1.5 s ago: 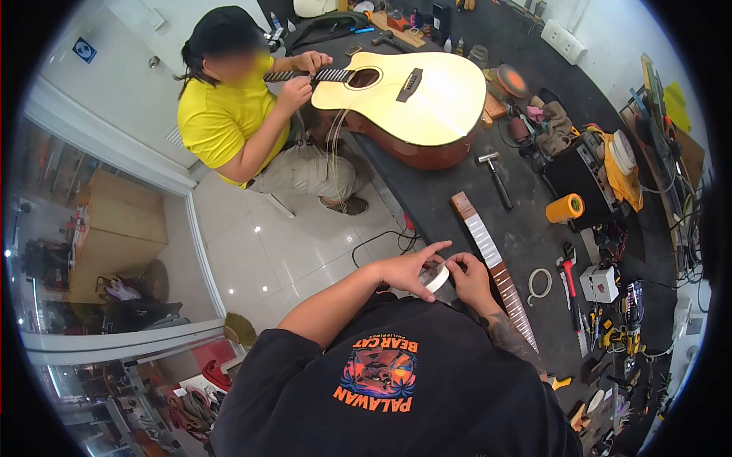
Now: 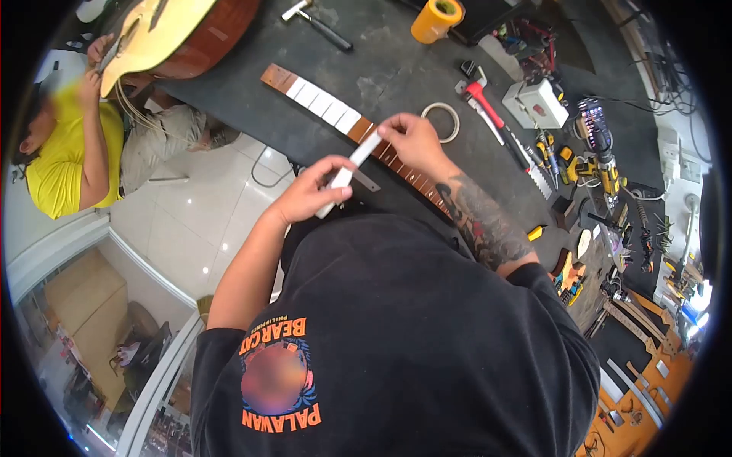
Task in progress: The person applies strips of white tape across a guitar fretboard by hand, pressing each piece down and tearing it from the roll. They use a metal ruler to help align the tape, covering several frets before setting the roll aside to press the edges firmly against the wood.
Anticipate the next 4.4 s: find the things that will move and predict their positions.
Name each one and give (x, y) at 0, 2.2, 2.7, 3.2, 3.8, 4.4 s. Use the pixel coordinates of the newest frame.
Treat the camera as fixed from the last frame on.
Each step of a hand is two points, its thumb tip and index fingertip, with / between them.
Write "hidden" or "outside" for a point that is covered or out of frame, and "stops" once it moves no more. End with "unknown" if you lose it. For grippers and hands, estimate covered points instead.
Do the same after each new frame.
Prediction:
roll of white tape: (334, 192) (327, 172) stops
left hand: (347, 191)/(356, 166) (339, 145)/(347, 147) stops

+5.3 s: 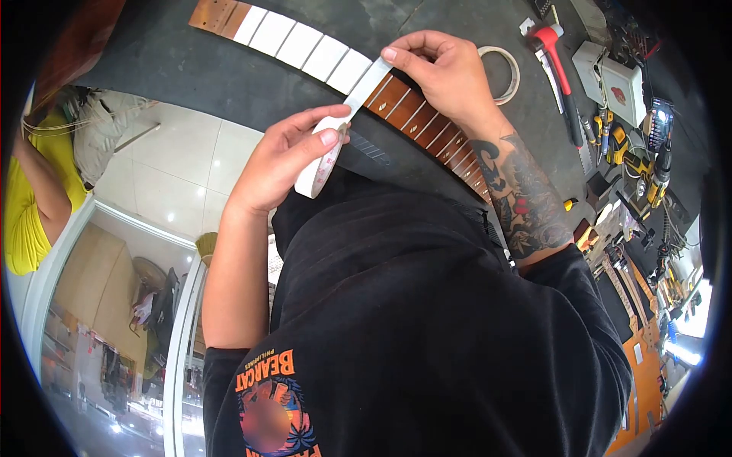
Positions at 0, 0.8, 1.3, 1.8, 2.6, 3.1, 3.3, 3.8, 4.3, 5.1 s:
left hand: (335, 131)/(346, 112) (335, 131)/(346, 112) (335, 130)/(346, 111) (333, 124)/(349, 112) (333, 119)/(351, 110) (332, 117)/(352, 111) (333, 116)/(352, 111) (332, 117)/(352, 112) (330, 118)/(352, 113) (339, 128)/(348, 118)
right hand: (385, 54)/(389, 52) (384, 52)/(391, 50) (382, 51)/(389, 50) (380, 56)/(389, 52) (377, 75)/(375, 63) (380, 71)/(381, 70) (380, 73)/(382, 68) (361, 91)/(379, 67) (373, 65)/(378, 61) (368, 169)/(377, 154)

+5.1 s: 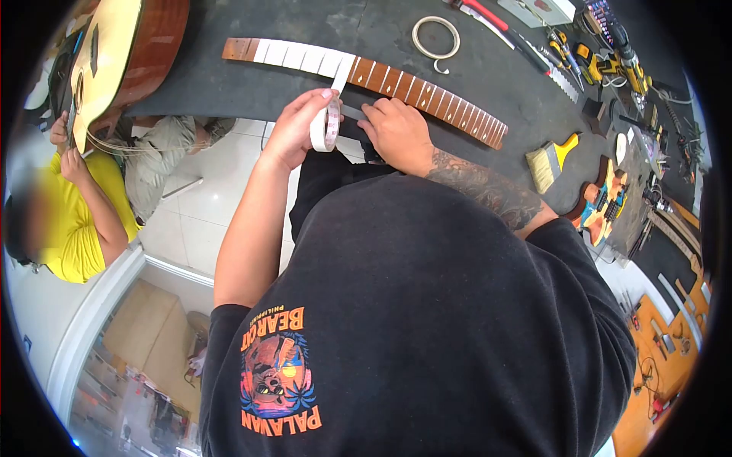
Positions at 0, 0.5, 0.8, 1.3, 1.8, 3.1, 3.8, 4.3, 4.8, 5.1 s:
roll of white tape: (326, 125) (326, 120) (327, 122) (325, 122) (327, 120) (286, 175) (299, 187) (316, 161) (347, 140) (349, 129)
small metal ruler: (356, 114) (353, 120) (372, 101) (346, 90) (336, 89) (362, 115) stops
left hand: (327, 90)/(338, 93) (331, 103)/(338, 94) (334, 111)/(337, 95) (336, 110)/(337, 95) (338, 111)/(339, 96) (289, 170)/(294, 144) (298, 183)/(300, 153) (329, 171)/(296, 117) (368, 171)/(327, 94) (362, 151)/(331, 89)
right hand: (362, 126)/(366, 114) (368, 126)/(374, 122) (380, 117)/(382, 111) (359, 97)/(357, 90) (352, 95)/(350, 92) (333, 82)/(340, 51) (333, 83)/(327, 53) (334, 98)/(330, 61) (347, 107)/(353, 103) (356, 78)/(362, 78)

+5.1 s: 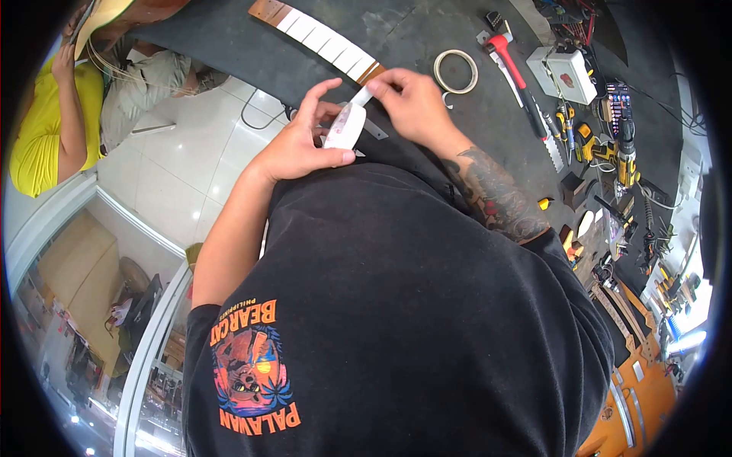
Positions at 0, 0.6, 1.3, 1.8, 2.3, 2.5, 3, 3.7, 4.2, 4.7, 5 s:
roll of white tape: (344, 129) (330, 126) (329, 120) (329, 122) (330, 122) (329, 121) (328, 121) (327, 117) stops
left hand: (350, 155)/(342, 84) (344, 106)/(350, 95) (350, 92)/(352, 85) (351, 94)/(354, 85) (351, 93)/(354, 86) (351, 92)/(353, 85) (351, 91)/(353, 84) (354, 88)/(353, 85) stops
right hand: (371, 83)/(375, 84) (371, 51)/(380, 53) (373, 54)/(381, 55) (373, 53)/(382, 55) (373, 54)/(382, 56) (372, 54)/(381, 56) (372, 54)/(382, 56) (372, 55)/(382, 55) (375, 56)/(376, 56) (374, 58)/(369, 57) (371, 57)/(369, 60)

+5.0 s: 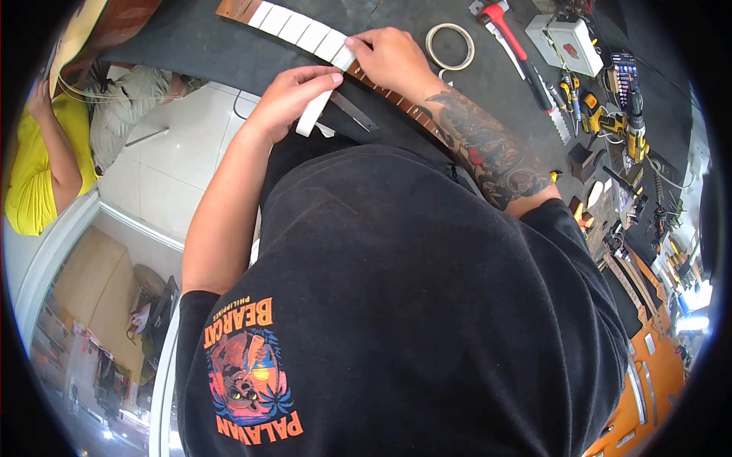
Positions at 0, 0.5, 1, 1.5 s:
left hand: (340, 77)/(341, 77) (335, 75)/(339, 76) (334, 74)/(341, 77) (327, 95)/(341, 77)
right hand: (354, 42)/(354, 44) (341, 58)/(354, 45) (356, 41)/(356, 38) (357, 115)/(364, 112)

